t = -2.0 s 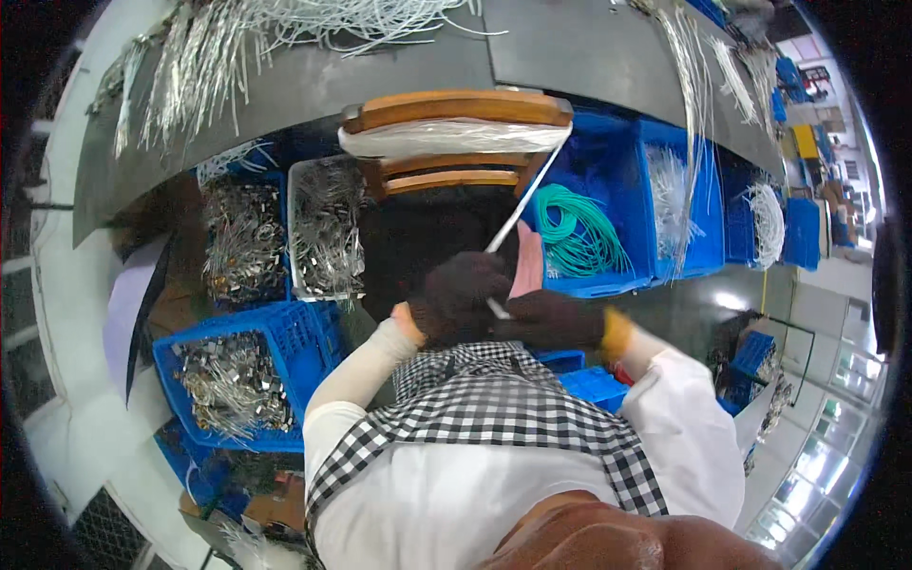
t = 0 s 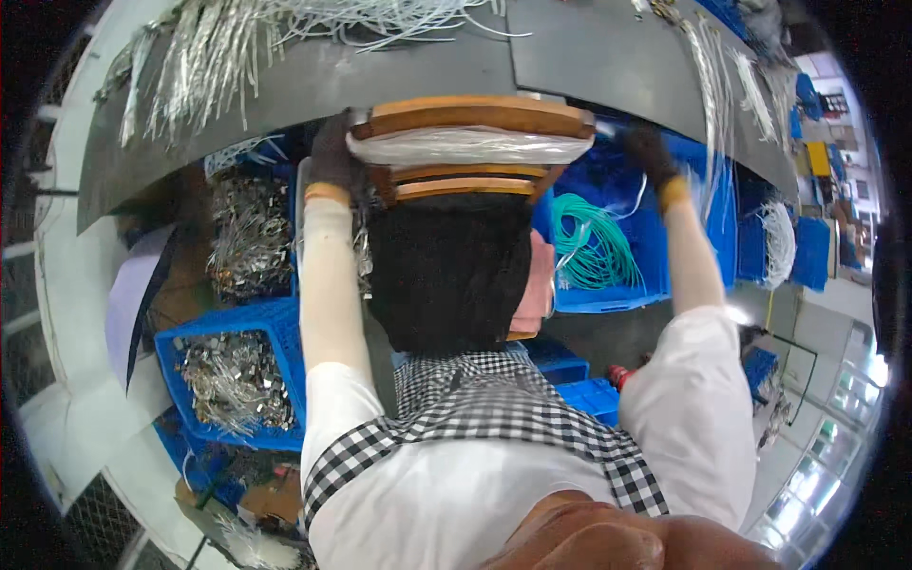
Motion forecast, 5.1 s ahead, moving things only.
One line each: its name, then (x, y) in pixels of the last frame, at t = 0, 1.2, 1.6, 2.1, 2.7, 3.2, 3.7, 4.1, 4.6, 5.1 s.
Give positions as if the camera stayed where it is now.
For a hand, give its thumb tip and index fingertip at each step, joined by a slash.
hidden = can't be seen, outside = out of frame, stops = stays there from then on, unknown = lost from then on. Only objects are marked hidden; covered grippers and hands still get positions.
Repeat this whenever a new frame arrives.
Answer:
long translucent white plastic strip: (604, 131) (586, 106) (545, 241) (439, 97) (467, 74) (539, 246) (412, 96) (604, 133) (524, 229) (412, 64)
left hand: (356, 132)/(356, 114) (359, 126)/(363, 108) (487, 269)/(502, 252) (348, 168)/(352, 155) (362, 129)/(359, 111) (451, 263)/(459, 236) (335, 162)/(331, 155) (358, 137)/(357, 114) (495, 312)/(508, 296) (350, 134)/(345, 119)
right hand: (619, 142)/(613, 137) (618, 123)/(611, 115) (514, 353)/(507, 343) (569, 73)/(555, 72) (598, 74)/(585, 64) (511, 342)/(503, 336) (529, 76)/(523, 78) (616, 148)/(613, 144) (531, 339)/(519, 326) (503, 29)/(495, 31)

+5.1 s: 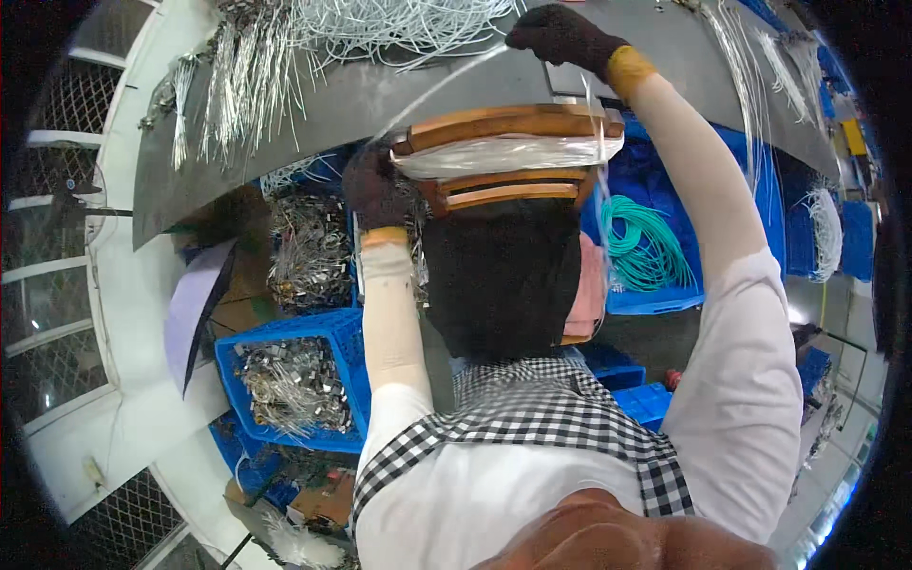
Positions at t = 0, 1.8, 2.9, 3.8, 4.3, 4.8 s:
long translucent white plastic strip: (442, 85) (628, 135) (464, 67) (513, 224) (555, 89) (569, 235)
left hand: (394, 155)/(388, 142) (392, 160)/(389, 145) (387, 153)/(388, 138) (431, 252)/(434, 246) (400, 160)/(399, 148) (533, 275)/(546, 259)
right hand: (521, 41)/(515, 44) (647, 151)/(640, 141) (569, 38)/(564, 33) (626, 208)/(612, 199) (605, 87)/(605, 86) (549, 328)/(543, 322)

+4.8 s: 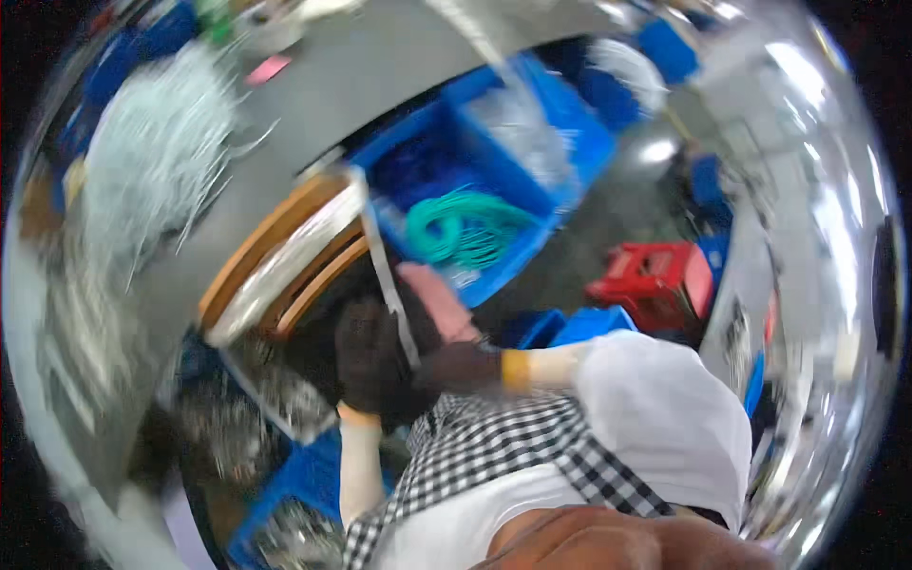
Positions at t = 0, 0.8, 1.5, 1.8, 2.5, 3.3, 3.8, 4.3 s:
long translucent white plastic strip: (388, 285) (223, 255) (388, 142) (412, 247) (203, 269) (402, 259) (210, 295) (429, 174)
left hand: (379, 345)/(377, 325) (229, 329)/(223, 320) (221, 342)/(208, 330) (358, 342)/(344, 322) (216, 338)/(211, 330) (425, 347)/(422, 332) (229, 364)/(223, 356) (246, 345)/(242, 335)
right hand: (436, 368)/(428, 366) (236, 191)/(244, 185) (403, 118)/(395, 111) (453, 336)/(445, 333) (221, 197)/(230, 187) (472, 366)/(457, 361) (252, 204)/(235, 214) (465, 210)/(459, 209)

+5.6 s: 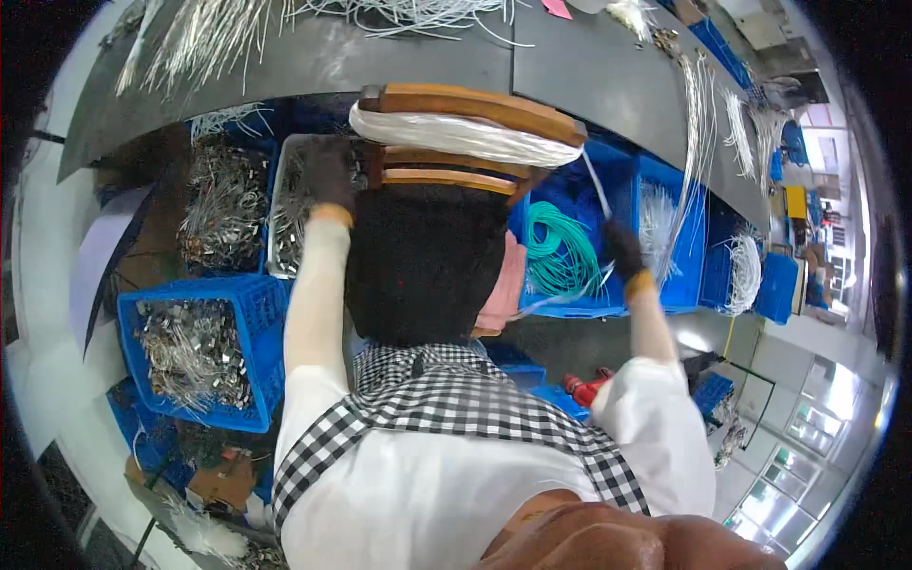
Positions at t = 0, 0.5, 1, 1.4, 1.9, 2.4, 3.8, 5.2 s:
long translucent white plastic strip: (596, 182) (463, 265) (429, 62) (574, 204) (453, 242) (490, 75) (438, 53) (429, 50)
left hand: (359, 146)/(361, 135) (415, 258)/(421, 245) (356, 101)/(360, 87) (404, 178)/(405, 166) (380, 239)/(383, 227) (368, 104)/(369, 93) (348, 103)/(352, 95) (359, 101)/(359, 92)
right hand: (601, 229)/(598, 226) (522, 293)/(510, 278) (532, 60)/(516, 55) (568, 264)/(564, 255) (535, 261)/(528, 255) (565, 80)/(574, 86) (537, 37)/(534, 43) (515, 35)/(518, 38)

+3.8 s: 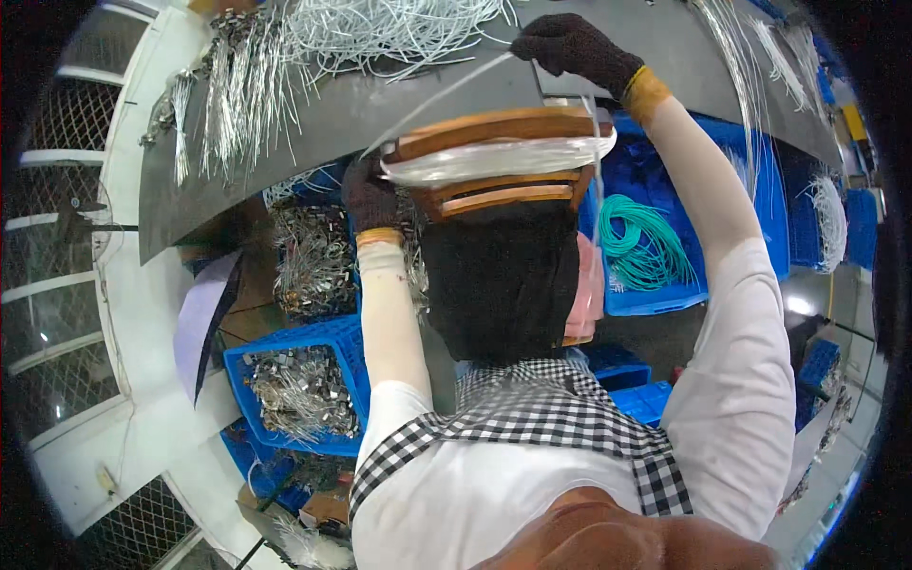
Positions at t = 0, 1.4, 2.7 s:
long translucent white plastic strip: (439, 95) (437, 90) (495, 82)
left hand: (382, 162)/(384, 153) (395, 153)/(393, 145) (391, 151)/(393, 130)
right hand: (516, 48)/(518, 53) (505, 49)/(511, 49) (589, 58)/(583, 49)

